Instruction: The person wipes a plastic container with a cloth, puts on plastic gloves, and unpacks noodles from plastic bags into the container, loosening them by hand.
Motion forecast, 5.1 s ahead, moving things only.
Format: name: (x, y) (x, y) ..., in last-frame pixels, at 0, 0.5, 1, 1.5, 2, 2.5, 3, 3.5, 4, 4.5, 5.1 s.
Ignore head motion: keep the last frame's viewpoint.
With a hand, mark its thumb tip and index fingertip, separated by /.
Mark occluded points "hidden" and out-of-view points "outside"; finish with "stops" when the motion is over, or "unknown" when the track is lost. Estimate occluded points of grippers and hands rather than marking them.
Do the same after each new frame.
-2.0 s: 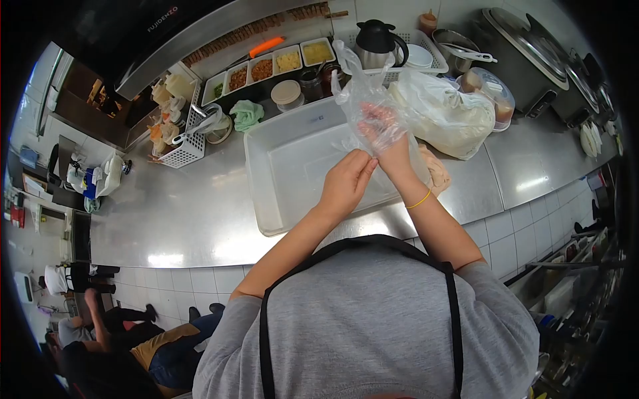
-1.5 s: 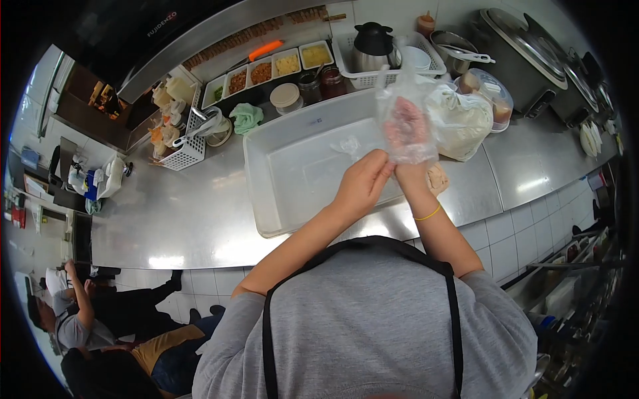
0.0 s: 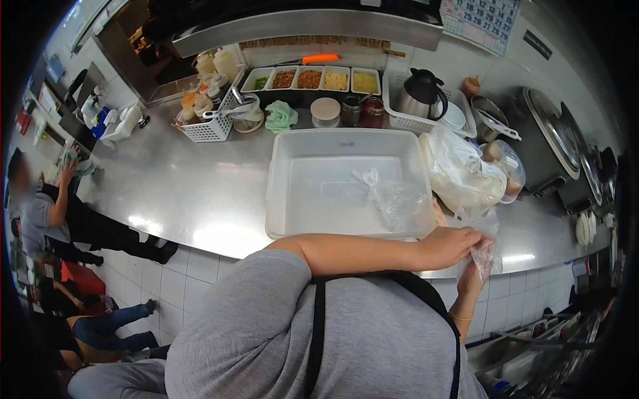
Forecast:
left hand: (472, 251)/(471, 244) (454, 260)/(449, 256) (426, 194)/(424, 171) (392, 181)/(399, 158) (392, 161)/(399, 156) (353, 139)/(384, 140) (387, 169)/(391, 161) (361, 144)/(387, 154) (381, 152)/(389, 141) (357, 137)/(370, 134) (408, 179)/(409, 143)
right hand: (483, 245)/(482, 232) (520, 228)/(518, 205) (514, 201)/(520, 191) (431, 187)/(437, 174) (396, 210)/(395, 201) (386, 212)/(384, 206) (385, 203)/(387, 197) (370, 200)/(379, 182) (396, 188)/(397, 185) (357, 220)/(358, 215) (474, 183)/(478, 182)

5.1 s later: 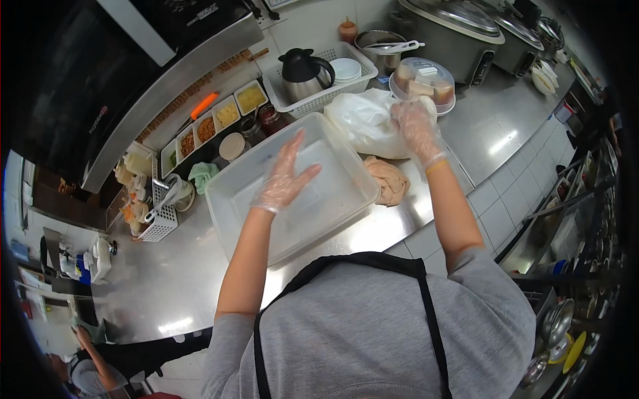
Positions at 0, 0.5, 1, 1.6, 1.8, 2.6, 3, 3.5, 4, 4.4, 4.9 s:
white plastic carrier bag: (371, 122) (410, 126) (411, 124) (418, 125) (415, 123) (416, 113) (426, 112) (432, 113) (444, 99) stops
clear bag of yellow noodles: hidden hidden hidden (434, 120) (434, 120) (424, 118) (423, 137) (422, 145) (431, 155) (389, 153) (264, 196)
left hand: (319, 168)/(300, 134) (403, 147)/(400, 123) (405, 99)/(399, 102) (389, 108)/(395, 97) (354, 92)/(360, 81) (425, 143)/(408, 127) (426, 115)/(421, 130) (424, 125)/(416, 132) (441, 150)/(422, 123) (384, 132)/(367, 122) (251, 175)/(252, 170)
right hand: (396, 120)/(399, 116) (447, 142)/(455, 125) (405, 131)/(411, 105) (436, 109)/(432, 98) (470, 145)/(467, 138) (424, 122)/(431, 110) (429, 148)/(441, 134) (426, 159)/(455, 143) (461, 156)/(445, 148) (425, 145)/(429, 129) (288, 200)/(283, 159)

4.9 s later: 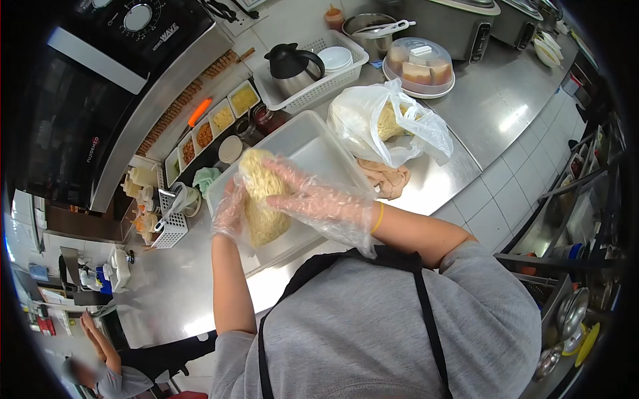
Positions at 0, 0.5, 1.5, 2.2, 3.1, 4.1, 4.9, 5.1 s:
white plastic carrier bag: (384, 122) (382, 121) (374, 113) (372, 118) stops
clear bag of yellow noodles: (263, 198) (295, 204) (295, 204) (282, 205) (294, 198) stops
left hand: (243, 180)/(247, 174) (309, 180)/(292, 150) (356, 110)/(332, 96) (267, 209)/(243, 195) (268, 213)/(246, 190) (273, 191)/(270, 190) (271, 187)/(261, 174) (267, 192)/(257, 176)
right hand: (273, 205)/(267, 164) (398, 124)/(398, 114) (391, 125)/(388, 124) (325, 137)/(323, 125) (296, 188)/(292, 174) (282, 193)/(283, 184) (271, 183)/(266, 176) (275, 180)/(268, 174)

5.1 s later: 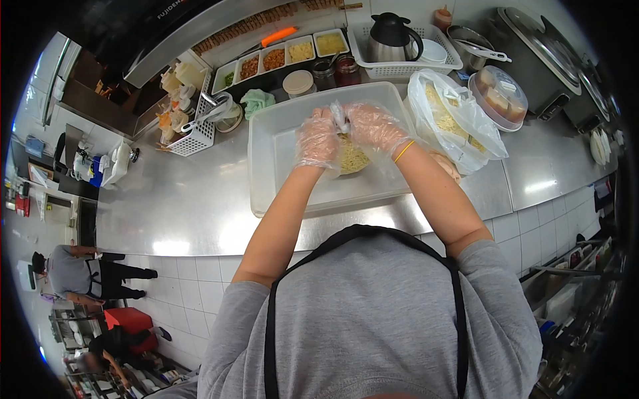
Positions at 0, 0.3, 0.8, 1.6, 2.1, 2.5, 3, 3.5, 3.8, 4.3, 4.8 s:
clear bag of yellow noodles: (348, 155) (348, 158) (363, 160) (356, 155) (355, 155) (358, 154) (361, 153) (360, 157) (359, 159) (357, 159) (365, 149)
left hand: (331, 135)/(329, 116) (326, 127)/(329, 108) (354, 132)/(350, 116) (343, 120)/(341, 120) (349, 126)/(345, 119) (345, 134)/(340, 135) (345, 123)/(337, 127) (347, 127)/(336, 129) (350, 129)/(338, 132) (346, 141)/(334, 133) (368, 149)/(366, 149)
right hand: (348, 126)/(343, 118) (349, 124)/(341, 117) (354, 124)/(349, 117) (348, 127)/(349, 118) (349, 118)/(349, 113) (347, 110)/(348, 106) (352, 115)/(356, 117) (356, 128)/(351, 125) (356, 138)/(357, 131) (351, 126)/(347, 119) (358, 103)/(360, 104)

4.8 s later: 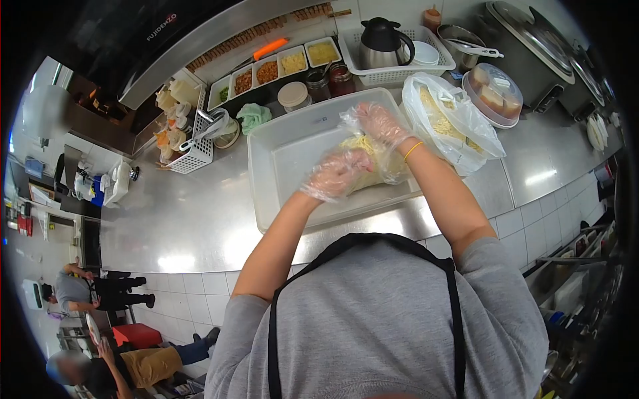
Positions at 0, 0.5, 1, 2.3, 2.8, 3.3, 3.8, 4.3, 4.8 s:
clear bag of yellow noodles: (363, 160) (355, 163) (335, 192) (363, 197) (343, 197) (343, 204) (341, 208) (339, 194) (319, 196)
left hand: (366, 160)/(364, 159) (356, 184)/(348, 182) (334, 159)/(331, 157) (367, 175)/(367, 165) (324, 171)/(316, 157) (334, 237)/(324, 191) (331, 237)/(321, 199) (309, 184)/(301, 177) (311, 167)/(301, 158)
right hand: (353, 113)/(356, 114) (349, 120)/(352, 118) (338, 168)/(335, 155) (363, 152)/(367, 146) (366, 192)/(358, 171) (375, 219)/(358, 182) (377, 221)/(356, 185) (369, 166)/(363, 154) (329, 201)/(313, 179)

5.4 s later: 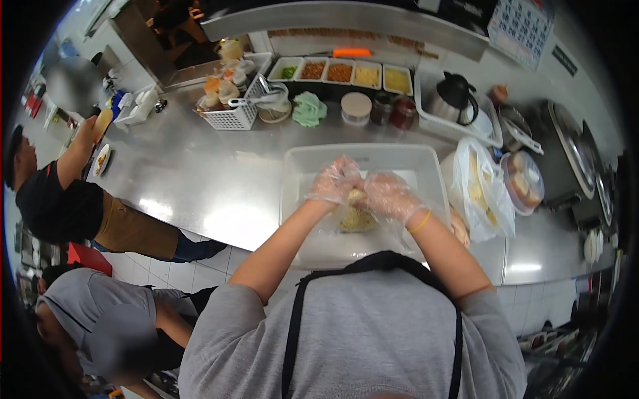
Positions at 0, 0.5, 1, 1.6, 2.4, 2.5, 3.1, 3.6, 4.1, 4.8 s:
clear bag of yellow noodles: (356, 212) (341, 209) (349, 215) (346, 210) (353, 214) (353, 214) (352, 214) (360, 211) (378, 214) (375, 211)
left hand: (357, 182)/(351, 169) (344, 172)/(344, 191) (357, 170)/(344, 166) (340, 165)/(336, 178) (355, 189)/(346, 177) (352, 195)/(346, 183) (332, 214)/(330, 193) (339, 202)/(330, 192) (367, 189)/(356, 176) (349, 198)/(341, 198)
right hand: (358, 206)/(358, 188) (356, 219)/(347, 199) (352, 208)/(352, 194) (363, 230)/(354, 197) (361, 220)/(359, 190) (357, 216)/(359, 183) (359, 218)/(363, 194) (364, 212)/(374, 189) (369, 194)/(376, 183) (390, 234)/(401, 189)

